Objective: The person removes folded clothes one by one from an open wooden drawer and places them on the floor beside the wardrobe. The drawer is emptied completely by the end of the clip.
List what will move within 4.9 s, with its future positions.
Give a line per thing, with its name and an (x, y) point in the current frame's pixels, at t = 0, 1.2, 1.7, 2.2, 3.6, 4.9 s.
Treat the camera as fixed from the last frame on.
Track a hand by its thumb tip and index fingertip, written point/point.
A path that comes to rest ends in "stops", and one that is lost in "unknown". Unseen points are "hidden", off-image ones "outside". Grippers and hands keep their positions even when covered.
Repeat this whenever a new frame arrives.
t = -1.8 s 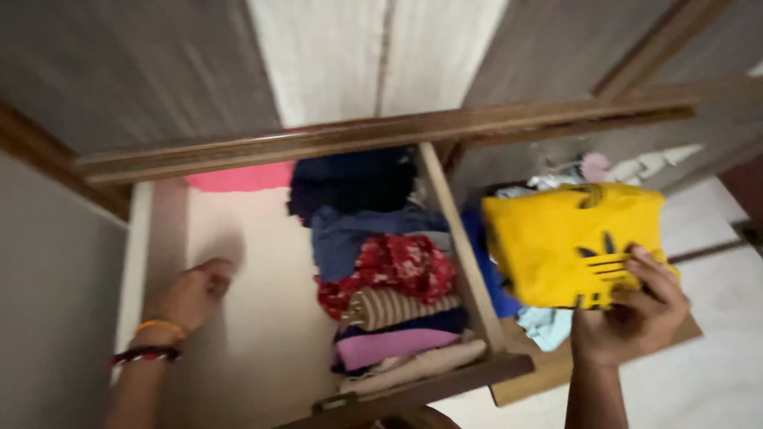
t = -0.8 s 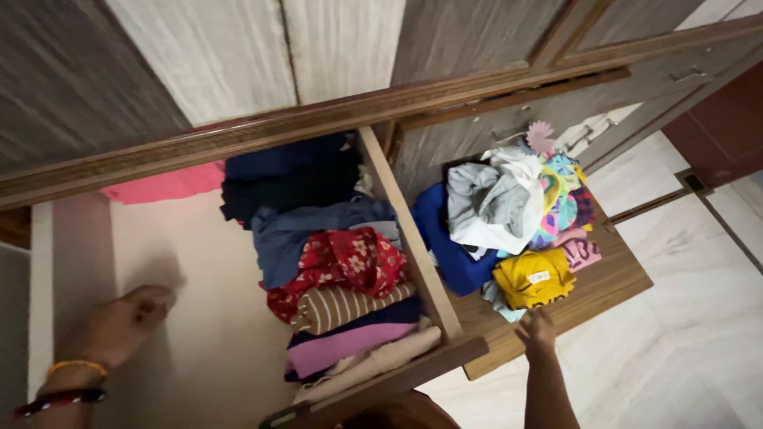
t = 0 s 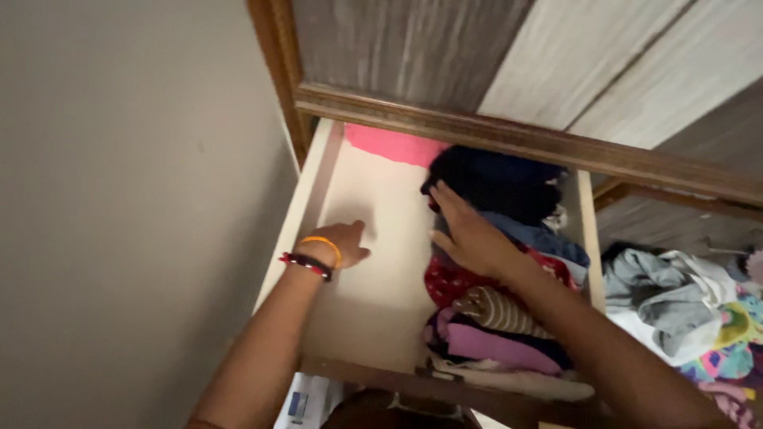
pink buttoned garment: (393, 144) (381, 169) (405, 177) (596, 246) outside outside
slate blue garment: (534, 237) (534, 237) (534, 237) (534, 237) (534, 237) (479, 245)
left hand: (365, 252)/(355, 233) (345, 250)/(346, 250) (343, 244)/(346, 239) (353, 253)/(352, 241) (355, 265)/(346, 255) (379, 259)/(382, 248)
right hand: (432, 234)/(433, 190) (419, 192)/(408, 167) (432, 165)/(433, 147) (710, 265)/(662, 227) outside (484, 259)/(505, 231)

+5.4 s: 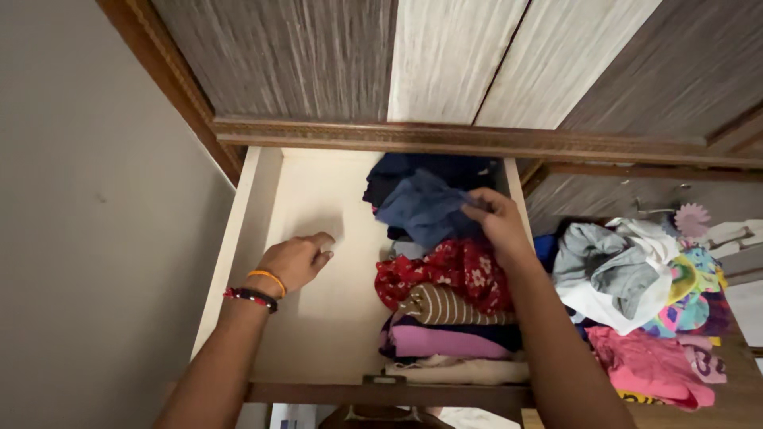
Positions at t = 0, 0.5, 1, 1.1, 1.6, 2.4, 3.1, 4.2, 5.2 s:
slate blue garment: (427, 210) (540, 169) (575, 164) (638, 171) outside (678, 339) stops
black garment with pink band: (384, 191) (384, 191) (384, 191) (384, 191) (384, 191) (384, 191) (384, 191) (415, 198) (438, 198)
right hand: (465, 209)/(462, 201) (576, 167)/(543, 148) (623, 174)/(586, 145) (667, 192)/(640, 155) outside (740, 398)/(712, 380) (437, 209)/(439, 186) (426, 218)/(432, 183) (401, 212)/(403, 192)

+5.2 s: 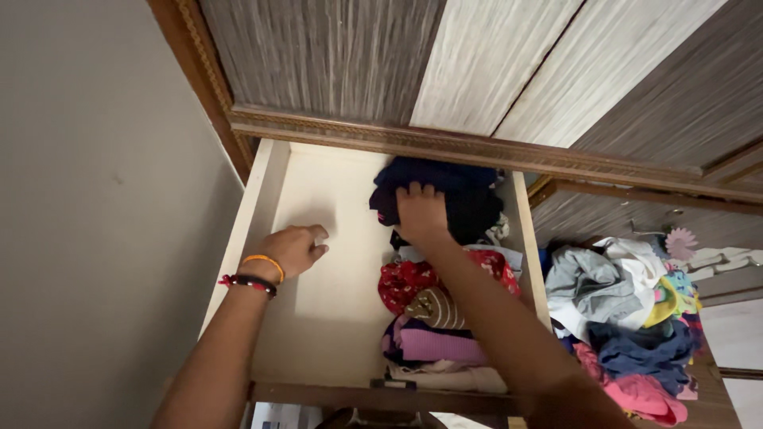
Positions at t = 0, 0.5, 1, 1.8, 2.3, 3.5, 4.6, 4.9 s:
black garment with pink band: (441, 209) (449, 169) (530, 190) (640, 301) (637, 284) (678, 308) (677, 301) (677, 301)
dark navy garment: (435, 174) (435, 174) (435, 174) (435, 174) (435, 174) (435, 174) (431, 192) (429, 196)
left hand: (323, 247)/(322, 238) (320, 248)/(318, 239) (324, 248)/(322, 240) (664, 270)/(652, 229) (648, 209)/(648, 188) (616, 277)/(619, 259) (387, 240)/(394, 223) (382, 236)/(379, 228)
right hand: (403, 220)/(406, 200) (483, 151)/(488, 147) (609, 173)/(578, 151) (692, 288)/(633, 239) (753, 361)/(694, 306) (691, 321)/(683, 318) (419, 229)/(432, 185) (421, 217)/(423, 203)

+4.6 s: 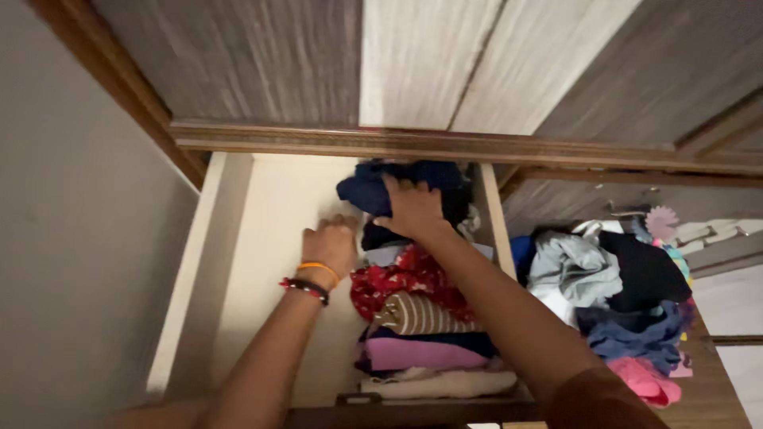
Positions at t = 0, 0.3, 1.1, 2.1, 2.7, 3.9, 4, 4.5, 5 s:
dark navy garment: (393, 185) (394, 189) (401, 237) (384, 217) (454, 131) (561, 230) (645, 257) (693, 324) (620, 297)
left hand: (346, 240)/(354, 222) (342, 236)/(339, 228) (357, 206)/(395, 209) (372, 160)/(411, 159) outside (438, 213)/(452, 198) (437, 215)/(451, 205) (424, 215)/(438, 215) (344, 193)/(358, 193)
right hand: (381, 225)/(390, 179) (382, 213)/(384, 198) (453, 198)/(443, 182) (447, 203)/(430, 186) (415, 251)/(405, 222) (611, 236)/(600, 212) (670, 264)/(664, 235) (712, 327)/(696, 302) (682, 263)/(686, 255)

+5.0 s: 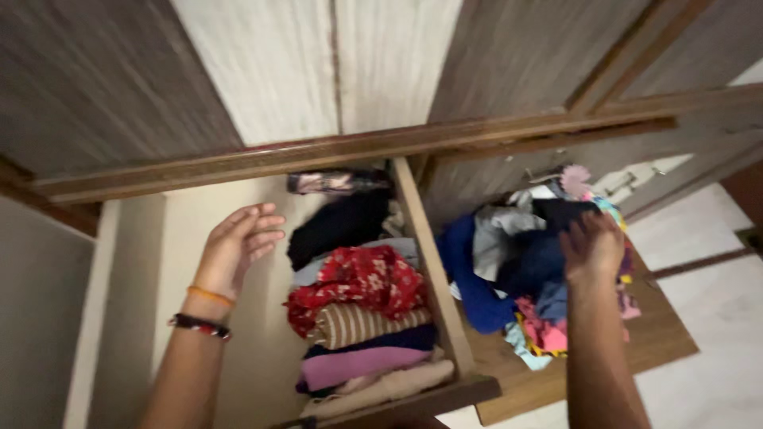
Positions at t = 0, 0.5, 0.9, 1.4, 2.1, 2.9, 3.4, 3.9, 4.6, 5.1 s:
printed plastic packet: (334, 181) (334, 181) (311, 173) (302, 178) (318, 237) (590, 210) (519, 232) (502, 243) stops
pink polka-dot underwear: hidden hidden hidden hidden (395, 212) (648, 219) (543, 238) (618, 224) (439, 204) (343, 170)
left hand: (253, 214)/(270, 210) (271, 240)/(269, 241) (287, 255)/(275, 253) (279, 253)/(266, 252) (245, 222)/(237, 228) (274, 231)/(265, 236) (269, 237)/(257, 237) (277, 237)/(265, 235) (372, 209)/(379, 192) (150, 101)/(180, 122)
right hand: (593, 217)/(597, 209) (343, 192)/(348, 168) (332, 185)/(338, 148) (330, 196)/(326, 151) (403, 222)/(411, 222) (613, 236)/(658, 229) (543, 251)/(546, 245) (668, 234)/(667, 210) (545, 181)/(537, 153) (510, 145)/(520, 126)

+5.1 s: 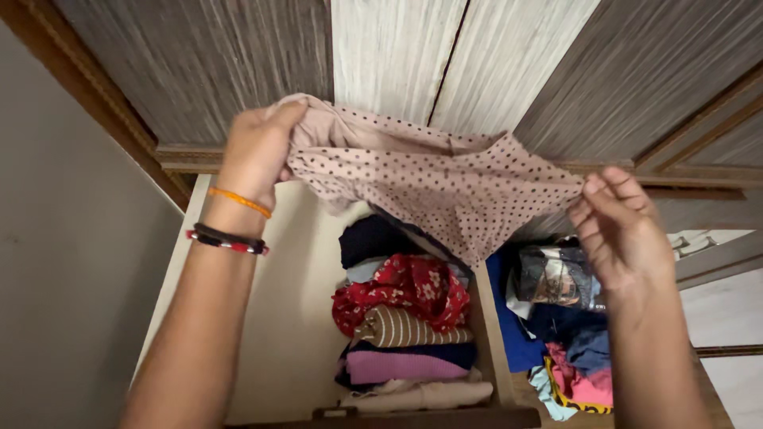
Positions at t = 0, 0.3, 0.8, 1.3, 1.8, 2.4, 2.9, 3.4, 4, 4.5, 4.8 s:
pink polka-dot underwear: (435, 185) (410, 212) (397, 288) (417, 335) (412, 344) (422, 283) (454, 242) (443, 313) (420, 309) (476, 199) (388, 295)
left hand: (298, 103)/(312, 122) (311, 156)/(314, 147) (294, 314)/(301, 293) (305, 386)/(326, 339) (374, 318)/(360, 300) (254, 240)/(254, 236) (279, 316)/(286, 311) unknown
right hand: (593, 188)/(606, 172) (558, 256)/(551, 228) (465, 294)/(469, 292) (525, 400)/(526, 389) (398, 298)/(365, 263) (600, 219)/(577, 199) (604, 280)/(583, 256) (510, 316)/(570, 283) (466, 378)/(451, 366) (550, 221)/(511, 153) (454, 403)/(404, 359)

